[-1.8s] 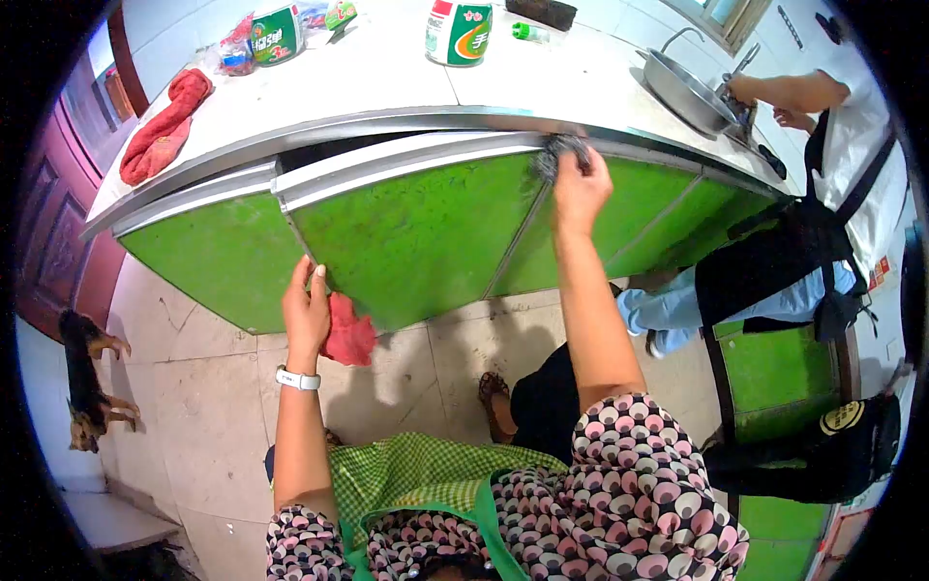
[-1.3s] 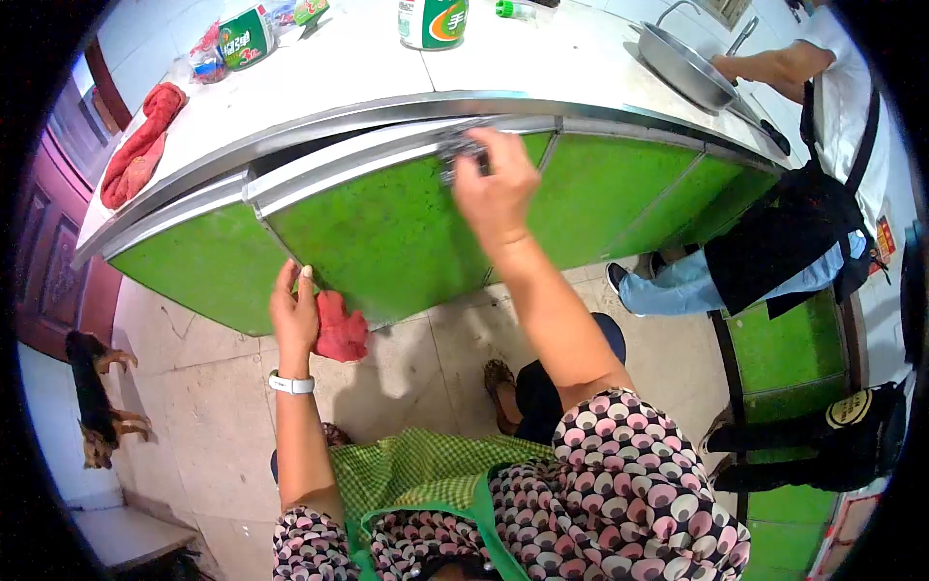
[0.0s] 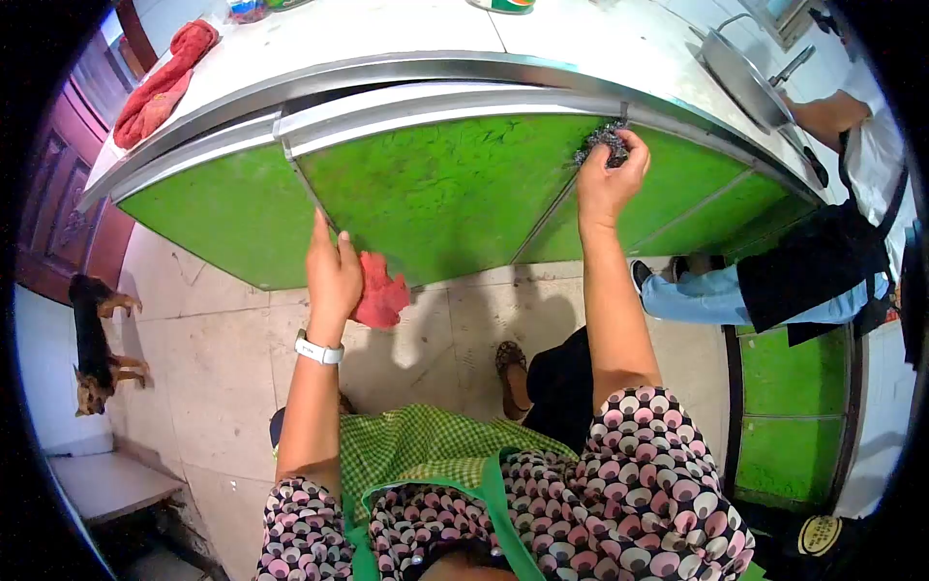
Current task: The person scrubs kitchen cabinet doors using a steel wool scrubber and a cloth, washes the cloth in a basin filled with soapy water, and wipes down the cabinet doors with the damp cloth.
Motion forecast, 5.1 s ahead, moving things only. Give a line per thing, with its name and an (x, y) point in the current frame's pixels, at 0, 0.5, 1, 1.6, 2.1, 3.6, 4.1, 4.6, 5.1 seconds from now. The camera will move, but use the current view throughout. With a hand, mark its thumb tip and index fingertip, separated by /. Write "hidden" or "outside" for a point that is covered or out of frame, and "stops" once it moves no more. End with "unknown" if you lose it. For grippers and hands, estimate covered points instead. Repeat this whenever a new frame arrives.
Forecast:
steel wool scrubber: (604, 145) (567, 137) (370, 135) (502, 134) (398, 146) (450, 133) (460, 129) (448, 132) (450, 130)
small red cloth: (379, 292) (362, 280) (361, 294) (337, 330) (349, 311) (168, 272) (112, 220) (225, 181) (107, 240)
green cabinet door with metal trim: (440, 196) (428, 190) (452, 192) (393, 214) (399, 212) (351, 243) stops
left hand: (343, 231)/(323, 204) (333, 215)/(327, 211) (357, 224)/(354, 233) (311, 269)/(315, 264) (313, 251)/(312, 243) (157, 259)/(163, 247) (125, 197)/(131, 200) (261, 175)/(253, 169) (117, 226)/(112, 215)
right hand: (605, 147)/(617, 132) (567, 133)/(586, 114) (379, 141)/(368, 113) (506, 123)/(504, 99) (390, 142)/(354, 120) (454, 139)/(445, 117) (459, 135)/(454, 112) (438, 136)/(442, 111) (444, 132)/(445, 111)

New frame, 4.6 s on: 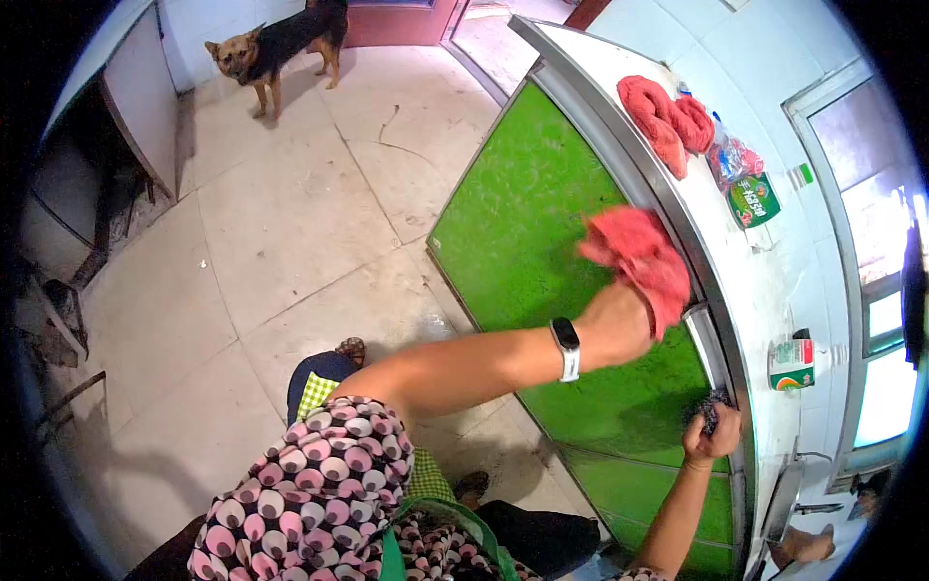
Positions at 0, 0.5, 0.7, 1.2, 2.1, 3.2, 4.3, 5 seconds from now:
steel wool scrubber: (708, 411) (709, 410) (706, 409) (705, 407) (699, 405) (671, 421) (666, 437) (653, 464)
small red cloth: (639, 261) (529, 94) (530, 95) (660, 281) (663, 283) (634, 249) (593, 338) (651, 328)
green cabinet door with metal trim: (631, 395) (631, 395) (631, 395) (631, 395) (631, 395) (631, 395) (613, 430) (626, 445)
left hand: (659, 305)/(662, 296) (549, 109)/(562, 101) (553, 122)/(557, 111) (663, 315)/(686, 297) (659, 304)/(669, 297) (653, 291)/(663, 266) (605, 340)/(608, 340) (627, 343)/(639, 338)
right hand: (706, 408)/(717, 399) (707, 408)/(718, 400) (709, 407)/(718, 400) (706, 405)/(715, 396) (696, 408)/(704, 396) (669, 427)/(676, 416) (679, 418)/(706, 380) (670, 450)/(696, 409)

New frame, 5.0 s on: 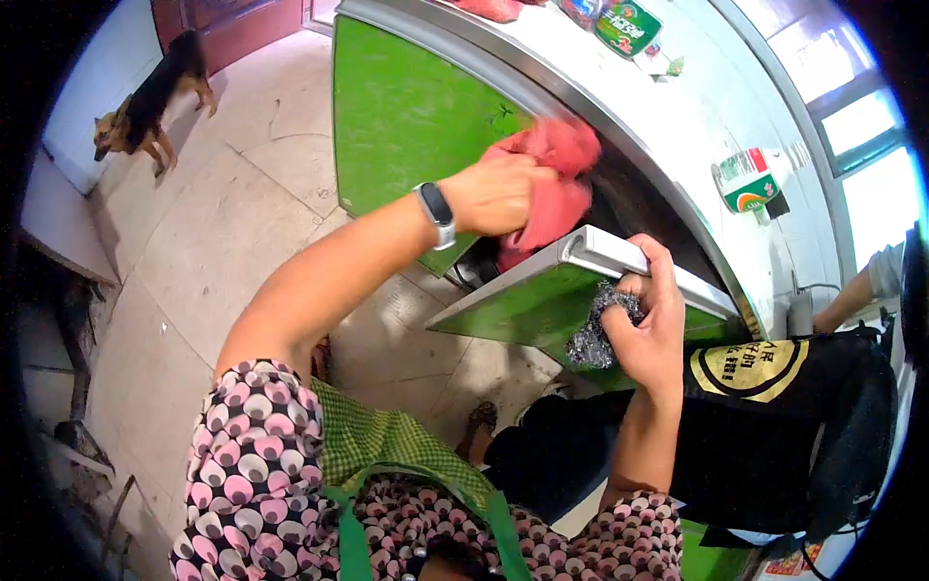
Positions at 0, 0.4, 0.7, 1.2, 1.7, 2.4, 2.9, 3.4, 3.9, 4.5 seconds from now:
steel wool scrubber: (602, 325) (603, 309) (607, 313) (653, 307) (681, 274) (607, 273) (647, 290) (683, 306) (715, 321) (696, 277)
small red cloth: (549, 182) (453, 196) (532, 234) (627, 225) (573, 212) (567, 243) (725, 316) (725, 301) (707, 297) (682, 260)
green cabinet door with metal trim: (559, 312) (563, 305) (592, 313) (648, 295) (643, 279) (640, 271) (638, 262) (686, 307) (681, 317) (636, 260)
left hand: (528, 206)/(541, 197) (453, 195)/(465, 173) (526, 284)/(553, 244) (623, 247)/(643, 224) (600, 220)/(600, 203) (543, 287)/(566, 268) (580, 228)/(582, 202) (573, 350)/(585, 327) (574, 360)/(580, 341) (554, 244)/(554, 226)
right hand: (617, 303)/(628, 245) (617, 287)/(632, 231) (622, 288)/(640, 233) (665, 289)/(676, 232) (700, 272)/(699, 256) (611, 255)/(617, 240) (756, 315)/(764, 312) (750, 301)/(759, 291) (709, 307)/(714, 294) (698, 261)/(707, 263)

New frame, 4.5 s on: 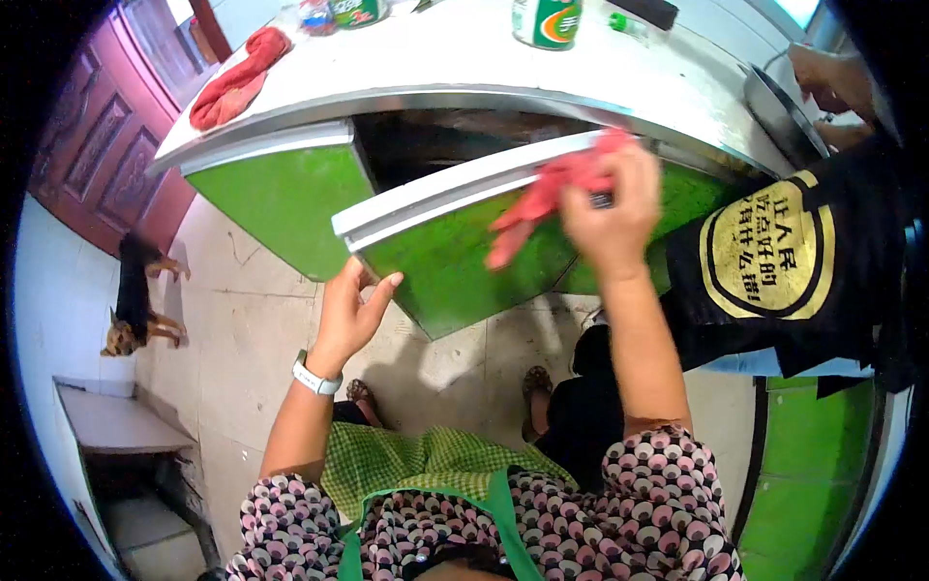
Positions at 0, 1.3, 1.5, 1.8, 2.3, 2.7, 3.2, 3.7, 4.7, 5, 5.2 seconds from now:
steel wool scrubber: (598, 198) (566, 196) (439, 218) (319, 238) (400, 256) (443, 239) (503, 217) (432, 231) (326, 258) (363, 310) (401, 270)
small red cloth: (559, 189) (570, 154) (415, 185) (295, 225) (385, 209) (383, 220) (472, 215) (390, 172) (292, 231) (331, 286) (316, 285)
green cabinet door with metal trim: (472, 247) (479, 209) (491, 205) (505, 196) (517, 211) (514, 210) (497, 198) (497, 199) (526, 191) stops
left hand: (396, 276)/(388, 256) (379, 221)/(367, 198) (379, 217)/(363, 199) (373, 221)/(336, 181) (381, 227)/(372, 205) (371, 230)/(363, 205) (357, 226)/(356, 211) (351, 235)/(350, 219) (286, 257)/(320, 244) (316, 274)/(320, 266) (308, 276)/(304, 268)
right hand: (590, 170)/(600, 167) (594, 137)/(605, 128) (444, 149)/(452, 130) (310, 196)/(295, 176) (391, 202)/(386, 177) (414, 198)/(392, 164) (509, 157)/(509, 137) (424, 147)/(405, 119) (306, 212)/(295, 199) (341, 283)/(337, 256) (398, 246)/(405, 232)

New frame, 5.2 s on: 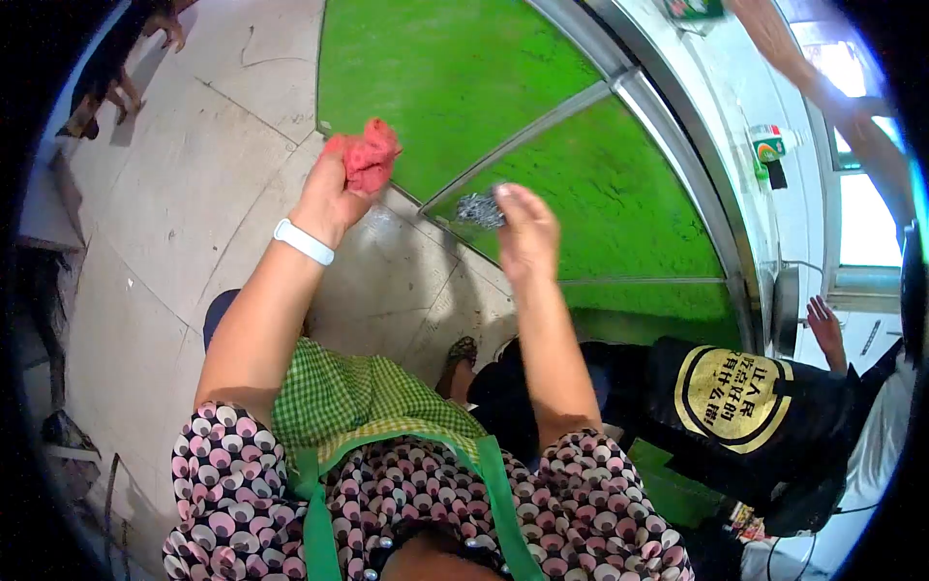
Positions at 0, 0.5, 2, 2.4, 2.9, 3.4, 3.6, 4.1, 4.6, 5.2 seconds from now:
steel wool scrubber: (480, 212) (550, 176) (467, 202) (516, 154) (583, 125) (555, 198) (614, 183) (620, 165) (616, 226) (567, 242)
small red cloth: (367, 157) (382, 153) (348, 176) (314, 203) (343, 193) (350, 187) (358, 190) (385, 196) (388, 200) (430, 195)
left hand: (367, 142)/(366, 130) (367, 126)/(391, 122) (331, 149)/(354, 147) (298, 181)/(316, 176) (329, 169)/(337, 172) (335, 164)/(348, 165) (347, 165)/(364, 161) (378, 172)/(399, 169) (383, 176)/(405, 171) (427, 171)/(442, 168)
right hand: (500, 191)/(508, 182) (543, 184)/(544, 166) (475, 209)/(469, 189) (535, 147)/(539, 135) (595, 122)/(613, 119) (572, 194)/(582, 192) (627, 178)/(638, 181) (628, 172)/(640, 178) (626, 229)/(637, 228) (568, 243)/(575, 234)

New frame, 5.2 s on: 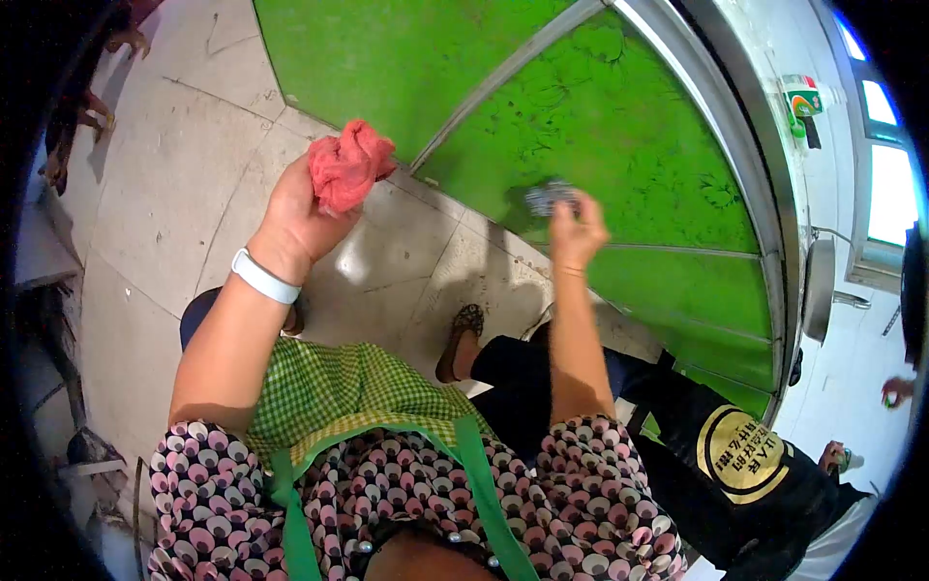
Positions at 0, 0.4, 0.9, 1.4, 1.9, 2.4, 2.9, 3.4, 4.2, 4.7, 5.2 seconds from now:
steel wool scrubber: (552, 199) (543, 186) (716, 254) (623, 231) (542, 201) (713, 270) (688, 278) (462, 226) (445, 219) (526, 170) (439, 209)
small red cloth: (348, 167) (351, 170) (336, 197) (355, 156) (385, 158) (380, 210) (337, 216) (296, 220) (294, 230) (305, 224) (287, 226)
left hand: (340, 139)/(360, 132) (334, 147)/(349, 140) (319, 174)/(341, 165) (343, 134)/(369, 126) (378, 132)/(408, 128) (371, 184)/(403, 178) (323, 185)/(350, 178) (274, 201)/(286, 197) (266, 210)/(276, 207) (273, 204)/(283, 206) (262, 206)/(270, 202)
right hand: (553, 201)/(562, 190) (553, 185)/(563, 177) (714, 253)/(726, 258) (638, 227)/(646, 232) (558, 197)/(570, 200) (719, 269)/(734, 271) (695, 270)/(709, 276) (465, 219)/(476, 221) (456, 213)/(463, 211) (548, 195)/(505, 166) (445, 206)/(443, 198)

